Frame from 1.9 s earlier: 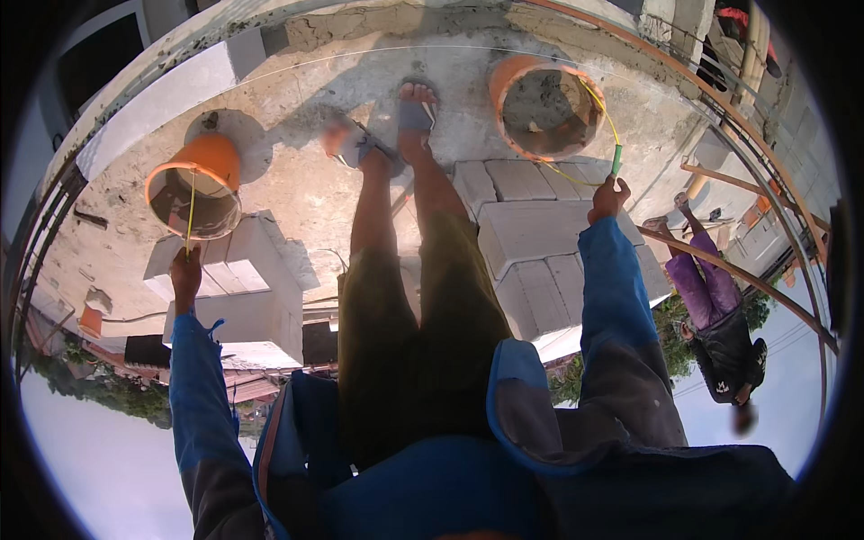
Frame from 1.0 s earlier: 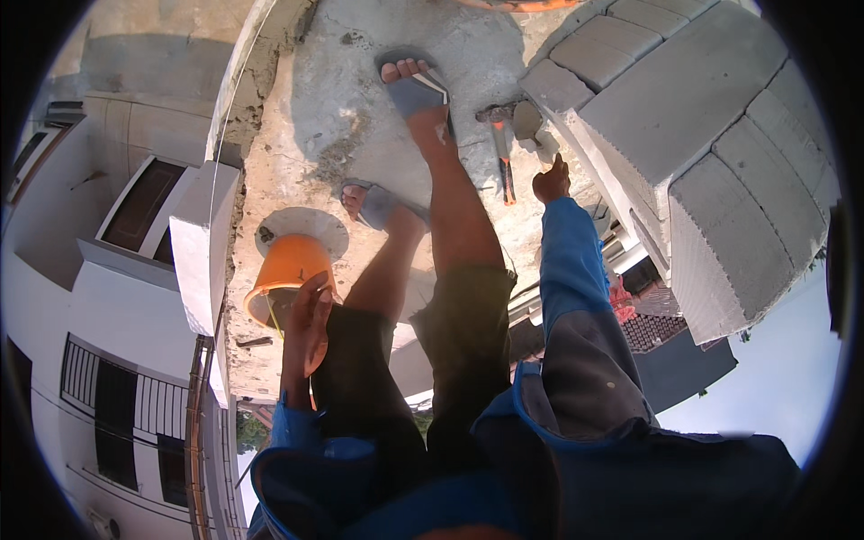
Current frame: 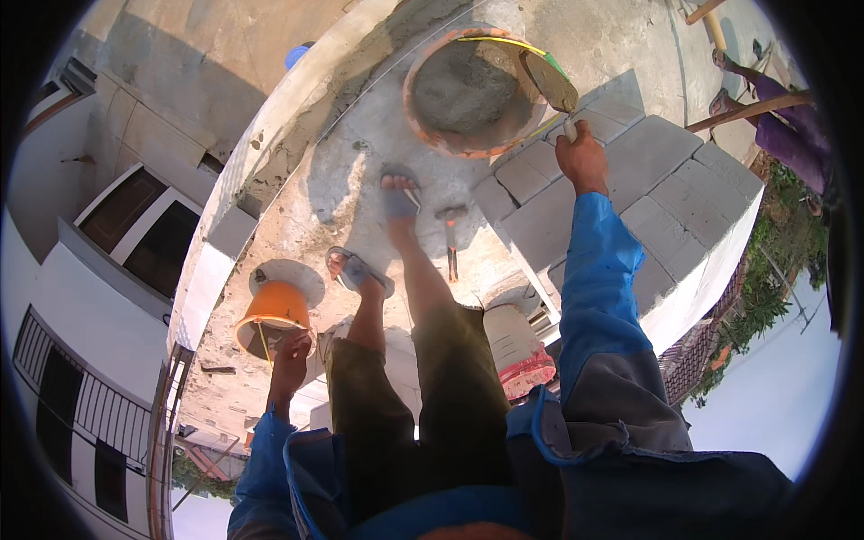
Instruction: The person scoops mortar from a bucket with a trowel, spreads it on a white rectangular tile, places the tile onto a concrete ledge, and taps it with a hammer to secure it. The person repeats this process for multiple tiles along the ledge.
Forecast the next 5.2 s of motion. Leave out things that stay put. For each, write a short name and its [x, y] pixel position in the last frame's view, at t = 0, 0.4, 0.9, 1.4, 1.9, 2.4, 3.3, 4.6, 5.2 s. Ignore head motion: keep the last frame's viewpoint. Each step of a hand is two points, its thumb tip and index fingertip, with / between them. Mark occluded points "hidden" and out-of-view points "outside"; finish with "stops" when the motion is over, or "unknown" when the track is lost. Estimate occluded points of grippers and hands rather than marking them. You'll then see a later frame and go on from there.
mortar trowel with wooden handle: [552, 86] [451, 84] [452, 119] [442, 120] [468, 113] [331, 177] [265, 181] [311, 158] [281, 196]
left hand: [307, 341]/[304, 332] [374, 371]/[371, 364] [386, 371]/[379, 363] [396, 365]/[387, 358] [390, 332]/[383, 320] [428, 306]/[422, 291] [410, 292]/[404, 277] [410, 294]/[407, 278] [421, 312]/[416, 287]
right hand: [566, 136]/[575, 128] [459, 132]/[467, 113] [455, 129]/[457, 141] [447, 134]/[452, 129] [490, 144]/[485, 156] [358, 178]/[371, 183] [306, 191]/[285, 180] [325, 174]/[336, 177] [291, 210]/[298, 204]

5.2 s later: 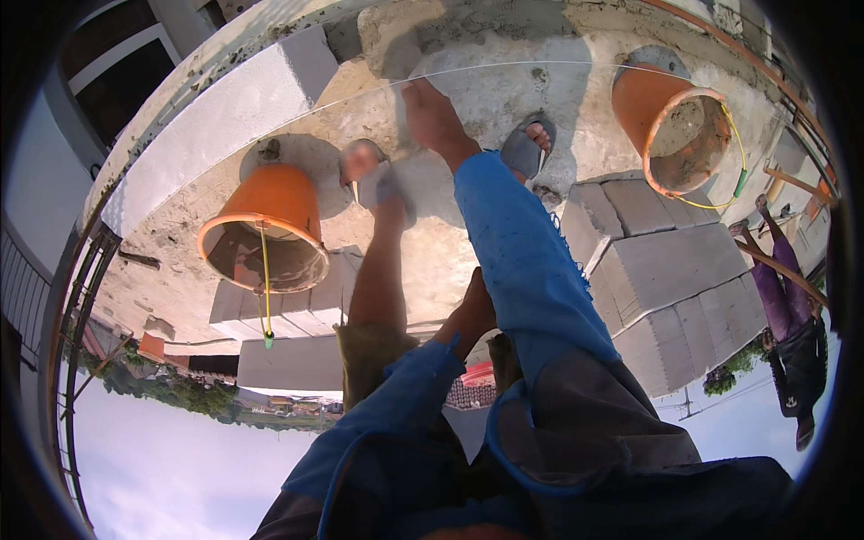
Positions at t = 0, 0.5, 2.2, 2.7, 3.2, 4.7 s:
mortar trowel with wooden handle: [398, 58] [562, 63] [637, 125] [584, 108] [602, 20] [637, 128]
left hand: [534, 302]/[531, 269] [541, 278]/[533, 252] [464, 363]/[443, 339] [536, 302]/[530, 279] [473, 312]/[466, 291] [457, 355]/[435, 333]
right hand: [406, 84]/[409, 83] [563, 95]/[566, 103] [641, 162]/[623, 163] [623, 150]/[609, 144] [622, 74]/[628, 52] [623, 156]/[625, 159]

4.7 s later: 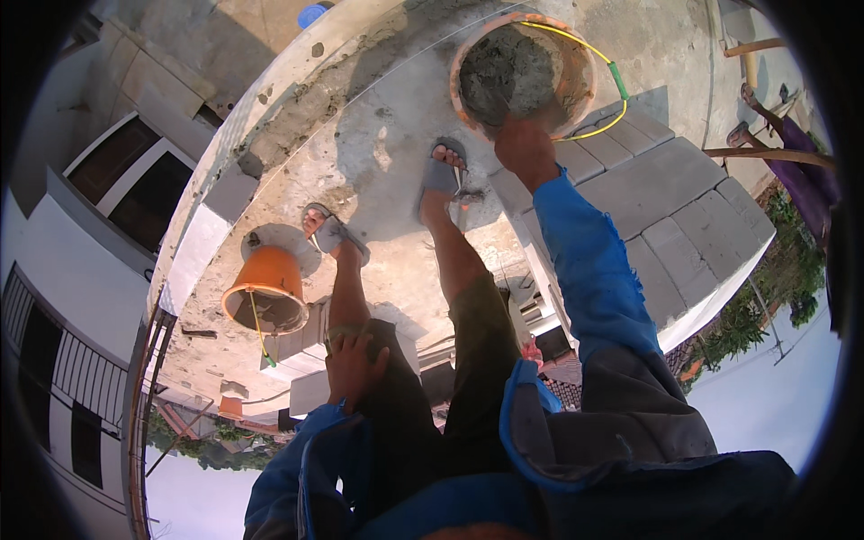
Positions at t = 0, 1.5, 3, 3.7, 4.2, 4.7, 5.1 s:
mortar trowel with wooden handle: [505, 100] [401, 73] [271, 148] [387, 104] [275, 175] [406, 51] [399, 56]
left hand: [385, 353]/[368, 339] [408, 355]/[393, 336] [439, 305]/[434, 292] [444, 307]/[439, 291] [444, 315]/[440, 297] [443, 298]/[439, 282] [443, 295]/[438, 280]
right hand: [501, 135]/[510, 134] [417, 107]/[424, 110] [294, 156]/[302, 158] [396, 103]/[386, 116] [288, 196]/[295, 195] [417, 77]/[430, 74] [409, 78]/[402, 91]

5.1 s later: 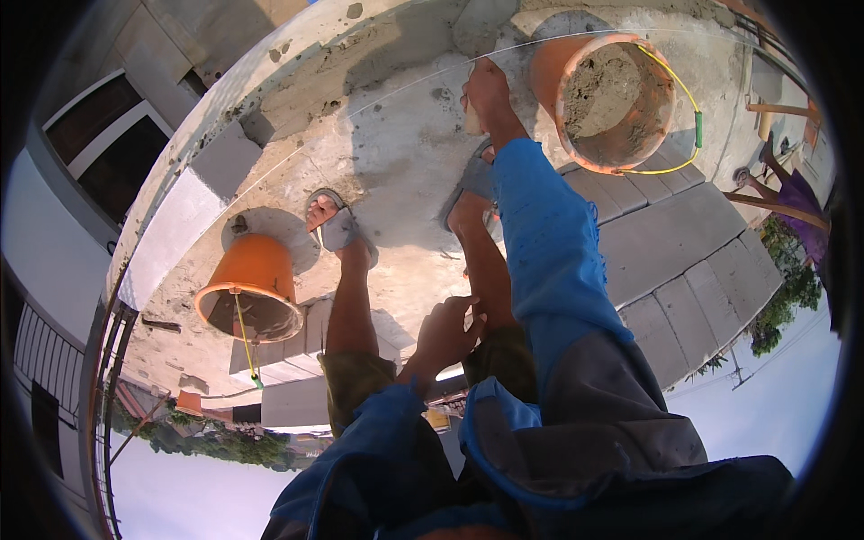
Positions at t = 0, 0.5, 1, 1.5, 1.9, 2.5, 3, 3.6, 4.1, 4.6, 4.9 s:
mortar trowel with wooden handle: [477, 35] [651, 155] [616, 126] [603, 147] stops
white rectangular block: hidden [617, 345] [617, 345] [617, 345] [617, 345] [584, 357] [573, 339] [507, 392] [419, 81] [401, 48] [397, 65]
left hand: [484, 318]/[474, 300] [458, 309]/[449, 292] [352, 344]/[342, 328] [311, 381]/[302, 365] [409, 331]/[394, 291] [658, 313]/[623, 285] [642, 346]/[626, 301] [358, 398]/[383, 346] [154, 219]/[207, 193] [219, 145]/[246, 179] [241, 139]/[242, 185]
right hand: [481, 62]/[466, 75] [597, 215]/[601, 199] [585, 155]/[606, 147] [518, 389]/[522, 371] [603, 412]/[610, 412] [588, 398]/[618, 382] [574, 403]/[609, 392] [587, 479]/[622, 458] [697, 192]/outside [524, 29]/outside [508, 48]/outside

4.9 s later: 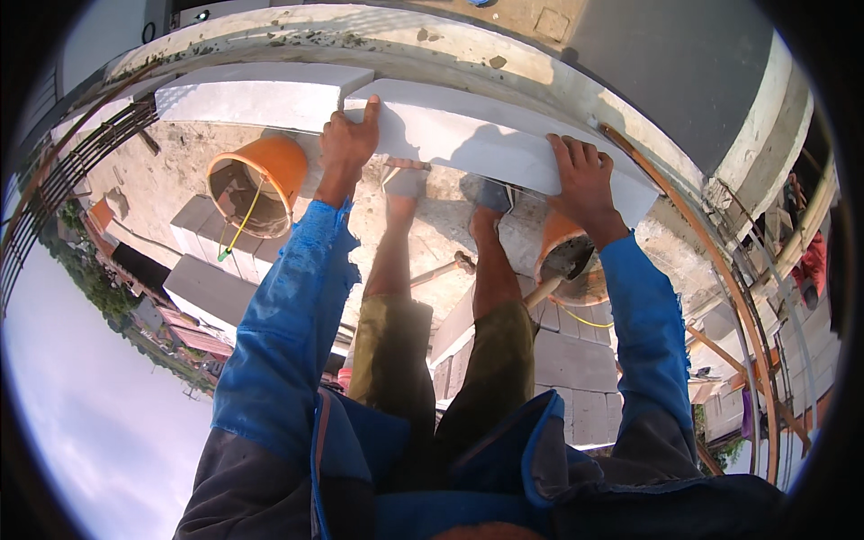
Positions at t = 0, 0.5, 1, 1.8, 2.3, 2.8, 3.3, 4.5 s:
hammer with orange and black handle: [439, 271] [439, 271] [439, 271] [439, 271] [439, 271] [439, 271] [439, 271] [524, 242]
white rectangular block: [493, 140] [484, 139] [490, 139] [477, 134] [494, 130] [514, 124] [519, 138] [525, 125]
left hand: [376, 100]/[339, 119] [384, 108]/[337, 117] [384, 135]/[354, 111] [351, 129]/[368, 76] [442, 145]/[429, 89] [493, 140]/[482, 101] [483, 144]/[519, 111] [483, 133]/[521, 103]
right hand: [557, 196]/[552, 136] [543, 193]/[542, 135] [545, 193]/[543, 134] [546, 195]/[545, 136] [541, 182]/[547, 130] [534, 157]/[552, 130] [462, 276]/[464, 274] [512, 247]/[532, 237]

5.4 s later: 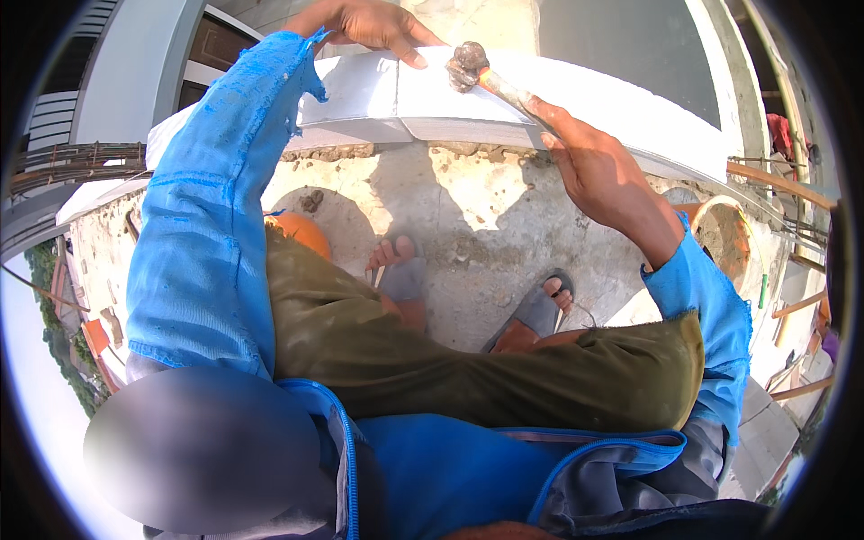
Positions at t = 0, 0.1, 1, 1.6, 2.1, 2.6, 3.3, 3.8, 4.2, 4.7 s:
hammer with orange and black handle: [505, 90] [487, 84] [460, 95] [638, 65] [755, 164] hidden hidden hidden hidden [764, 277]
white rectangular block: [567, 103] [560, 94] [556, 96] [554, 110] [618, 125] [633, 129] [633, 131] [634, 133] [629, 137] [583, 119]
left hand: [420, 70]/[433, 54] [410, 75]/[425, 58] [402, 74]/[425, 60] [423, 95]/[460, 49] [525, 151]/[577, 73] [569, 131]/[638, 100] [585, 118]/[637, 102] [581, 122]/[637, 105] [589, 139]/[635, 102] [519, 86]/[502, 50]
right hand: [553, 137]/[536, 93] [545, 134]/[522, 92] [526, 138]/[496, 95] [645, 126]/[638, 72] [735, 187]/[741, 156] [749, 151]/[747, 140] [697, 69]/[694, 69] [692, 69]/[688, 63] [717, 92]/[712, 76] [771, 209]/[776, 191]

